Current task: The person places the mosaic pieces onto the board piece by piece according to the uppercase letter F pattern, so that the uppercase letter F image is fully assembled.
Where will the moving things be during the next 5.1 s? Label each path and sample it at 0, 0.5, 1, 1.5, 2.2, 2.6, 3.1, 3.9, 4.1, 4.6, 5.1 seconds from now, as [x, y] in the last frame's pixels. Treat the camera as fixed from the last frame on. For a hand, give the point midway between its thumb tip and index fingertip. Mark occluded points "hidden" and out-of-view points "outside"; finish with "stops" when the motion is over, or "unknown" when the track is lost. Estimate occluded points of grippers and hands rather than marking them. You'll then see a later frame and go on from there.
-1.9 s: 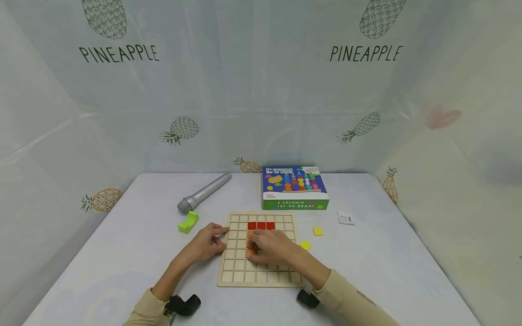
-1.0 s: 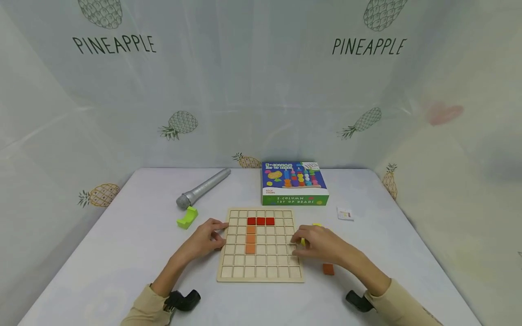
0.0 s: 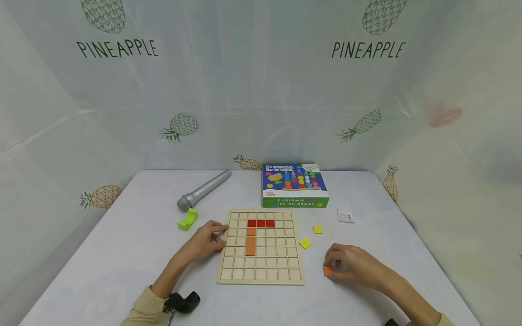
orange square tile: [328, 271] [327, 268] [320, 265] [299, 261] [261, 262] [251, 261] stops
right hand: [331, 278] [330, 275] [323, 270] [300, 266] [260, 267] [250, 265] [250, 265] [249, 267] [249, 267] [249, 267] [263, 258]

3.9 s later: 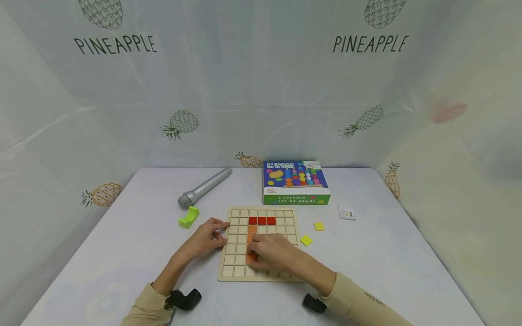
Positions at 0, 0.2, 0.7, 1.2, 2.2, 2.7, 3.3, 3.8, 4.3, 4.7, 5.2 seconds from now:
yellow square tile: [306, 241] [306, 241] [306, 241] [306, 241] [306, 241] [306, 242] [308, 240] [305, 237] [292, 235] [278, 237] [265, 238]
right hand: [250, 264] [250, 265] [250, 265] [264, 255] [307, 247] [310, 246] [312, 246] [309, 242] [294, 241] [277, 242] [266, 243]

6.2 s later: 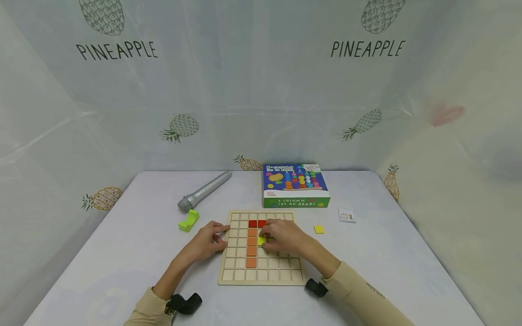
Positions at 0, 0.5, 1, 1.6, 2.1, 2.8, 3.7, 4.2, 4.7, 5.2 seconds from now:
yellow square tile: [319, 229] [319, 229] [319, 229] [320, 229] [320, 229] [318, 229] [295, 233] [280, 237] [274, 240] [271, 241]
right hand: [263, 246] [266, 244] [295, 237] [318, 235] [322, 235] [322, 234] [296, 237] [281, 242] [274, 245] [272, 247]

